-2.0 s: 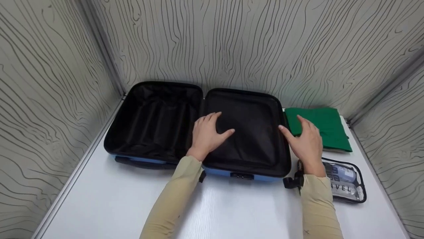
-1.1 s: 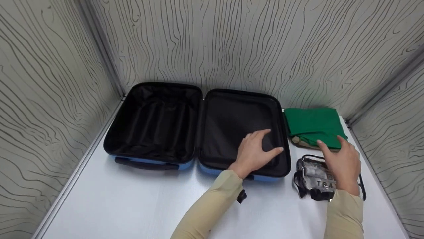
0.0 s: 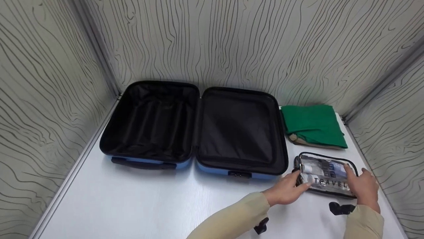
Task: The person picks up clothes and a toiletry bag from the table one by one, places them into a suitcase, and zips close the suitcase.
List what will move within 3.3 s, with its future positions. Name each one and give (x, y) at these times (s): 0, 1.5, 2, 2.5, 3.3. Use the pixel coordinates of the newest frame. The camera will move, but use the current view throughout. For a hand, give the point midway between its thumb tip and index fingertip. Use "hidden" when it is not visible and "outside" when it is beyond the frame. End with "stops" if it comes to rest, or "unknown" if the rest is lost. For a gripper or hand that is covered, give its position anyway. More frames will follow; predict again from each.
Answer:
clear travel toiletry bag: (326, 175) (323, 181) (327, 179) (336, 172) (315, 146)
left hand: (309, 182) (304, 194) (308, 192) (314, 182) (291, 152)

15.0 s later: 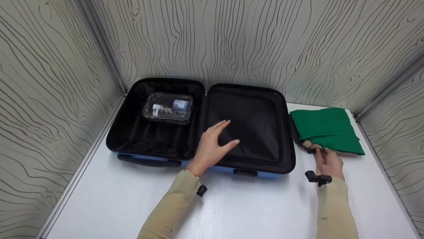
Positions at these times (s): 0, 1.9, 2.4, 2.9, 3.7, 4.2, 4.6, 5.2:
folded green garment: (327, 131) (333, 160) (333, 160) (333, 160) (330, 161) (331, 173) (333, 174) (335, 173)
folded tan garment: (315, 146) (321, 186) (321, 186) (321, 186) (325, 187) (321, 200) (332, 199) (332, 199)
folded dark olive garment: (306, 149) (301, 166) stops
left hand: (239, 137) (275, 141) (300, 130) (325, 152) (318, 179) (314, 186) (317, 196) (322, 196)

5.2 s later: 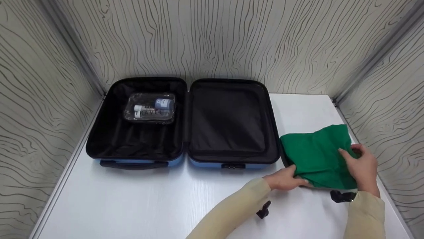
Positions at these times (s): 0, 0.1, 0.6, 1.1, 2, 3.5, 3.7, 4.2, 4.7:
folded green garment: (318, 157) (318, 158) (318, 157) (328, 146) (326, 133) (266, 119) (252, 115) (231, 106) (213, 96)
left hand: (308, 180) (308, 181) (307, 177) (308, 162) (309, 140) (246, 114) (235, 108) (213, 95) (193, 84)
right hand: (349, 154) (347, 155) (347, 157) (357, 146) (353, 130) (292, 118) (279, 116) (259, 110) (243, 100)

